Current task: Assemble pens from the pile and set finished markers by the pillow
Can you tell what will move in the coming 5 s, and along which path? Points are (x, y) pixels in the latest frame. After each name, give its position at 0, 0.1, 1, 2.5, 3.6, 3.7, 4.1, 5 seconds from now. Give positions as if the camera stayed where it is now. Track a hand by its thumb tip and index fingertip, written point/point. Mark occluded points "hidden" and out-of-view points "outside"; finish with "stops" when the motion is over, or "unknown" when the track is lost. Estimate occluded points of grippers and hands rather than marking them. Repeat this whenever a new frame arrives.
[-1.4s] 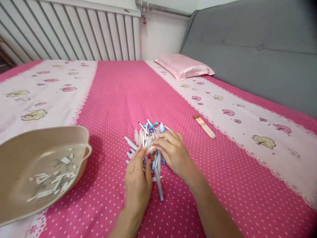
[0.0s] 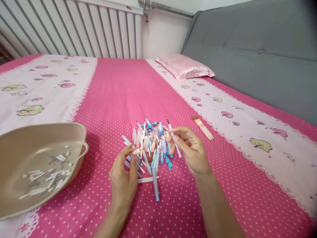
translucent peach pen barrel: (136, 152) (138, 153) (142, 153) (138, 148) (143, 148) (143, 148) (143, 149) (159, 158)
white pen refill: (174, 138) (179, 147) (168, 139) hidden hidden hidden hidden hidden
peach pen top with brown end: hidden hidden hidden hidden (172, 141) (170, 140) (172, 137) (179, 136)
left hand: (135, 156)/(133, 150) (136, 156)/(135, 151) (138, 157)/(138, 152) (141, 157)/(140, 152) (145, 158)/(144, 153) (145, 159)/(143, 153) (145, 159)/(144, 154) (157, 165)/(157, 160)
right hand: (174, 137)/(171, 131) (178, 138)/(169, 137) (162, 145)/(168, 122) (152, 153)/(147, 153) (175, 136)/(168, 137) (172, 137)/(167, 143) (171, 137)/(169, 143) (183, 131)/(180, 131)

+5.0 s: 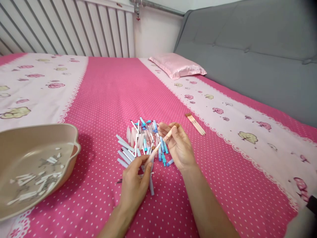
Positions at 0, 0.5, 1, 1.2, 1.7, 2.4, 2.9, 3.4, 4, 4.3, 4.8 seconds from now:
peach pen top with brown end: (170, 132) (162, 138) (157, 135) (157, 135) (156, 135) (157, 136) (157, 136) (159, 138) stops
right hand: (174, 127)/(172, 128) (164, 133)/(161, 132) (155, 139)/(148, 137) (153, 142)/(148, 135) (155, 143)/(151, 130) (152, 146)/(152, 133) (159, 142)/(153, 129) (153, 149)/(153, 133) (156, 146)/(152, 132) (154, 149)/(153, 134) (156, 147)/(150, 134)

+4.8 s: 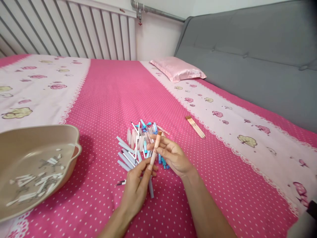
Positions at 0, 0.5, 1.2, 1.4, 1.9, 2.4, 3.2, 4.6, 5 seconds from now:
translucent peach pen barrel: (153, 159) (153, 159) (154, 171) (155, 173) (153, 172) (140, 160) (149, 163) (156, 167) (156, 167)
peach pen top with brown end: (158, 141) (158, 141) (157, 145) (157, 146) (154, 149) (135, 142) (150, 145) (161, 149) (161, 149)
left hand: (152, 165)/(157, 159) (154, 166)/(154, 162) (152, 166)/(164, 168) (156, 167)/(165, 169) (159, 171)/(157, 174) (145, 159)/(144, 160) (154, 165)/(152, 165) (159, 172)/(158, 170) (159, 172)/(158, 170)
right hand: (157, 149)/(151, 136) (154, 151)/(151, 140) (156, 157)/(148, 144) (156, 159)/(148, 144) (153, 163)/(146, 149) (157, 142)/(156, 138) (159, 140)/(156, 134) (164, 143)/(164, 138) (162, 144)/(164, 139)

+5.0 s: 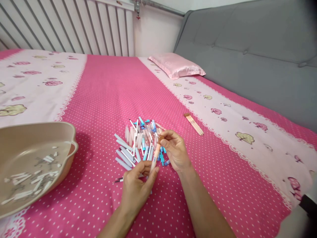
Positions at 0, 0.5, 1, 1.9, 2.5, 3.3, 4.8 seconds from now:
translucent peach pen barrel: (154, 164) (138, 157) (129, 161) (131, 155) (148, 143) (208, 122) (200, 126)
peach pen top with brown end: (158, 146) (135, 138) (112, 146) (118, 138) (136, 125) (205, 109) (191, 116)
left hand: (157, 169)/(156, 167) (146, 161)/(140, 159) (138, 158)/(129, 159) (135, 157)/(130, 154) (138, 157)/(132, 153) (140, 157)/(134, 153) (144, 161)/(140, 155)
right hand: (160, 141)/(161, 136) (155, 145)/(156, 139) (135, 175)/(140, 164) (137, 167)/(138, 162) (149, 150)/(150, 146) (211, 129)/(209, 127) (224, 156)/(227, 149)

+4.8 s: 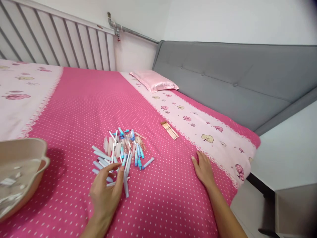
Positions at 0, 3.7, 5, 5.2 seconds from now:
white pen refill: hidden hidden (122, 160) (145, 149)
left hand: (122, 170)/(119, 164) (100, 168)/(105, 158) (97, 173)/(102, 165) (99, 173)/(104, 166)
right hand: (194, 157)/(197, 151) (231, 197)/(239, 185) (119, 160)/(113, 159) (148, 148)/(147, 143)

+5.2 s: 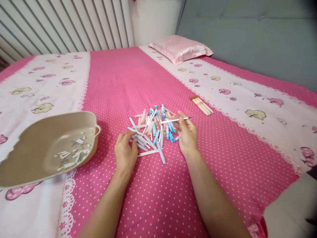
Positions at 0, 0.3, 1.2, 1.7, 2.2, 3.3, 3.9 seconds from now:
white pen refill: (175, 120) (185, 128) (184, 122) (175, 125) (177, 124) (169, 128) hidden
translucent lavender pen barrel: (161, 153) (162, 154) (153, 142) (155, 143) (155, 144) (157, 144) (147, 134)
left hand: (134, 139)/(137, 134) (153, 149)/(162, 147) (155, 143)/(155, 138) (157, 145)/(157, 140) (158, 146)/(157, 141) (158, 147)/(158, 142) (149, 139)/(146, 137)
right hand: (179, 118)/(177, 114) (186, 121)/(188, 116) (181, 125)/(178, 121) (173, 127)/(182, 111) (173, 127)/(184, 110) (166, 132)/(169, 115) (186, 125)/(185, 120)

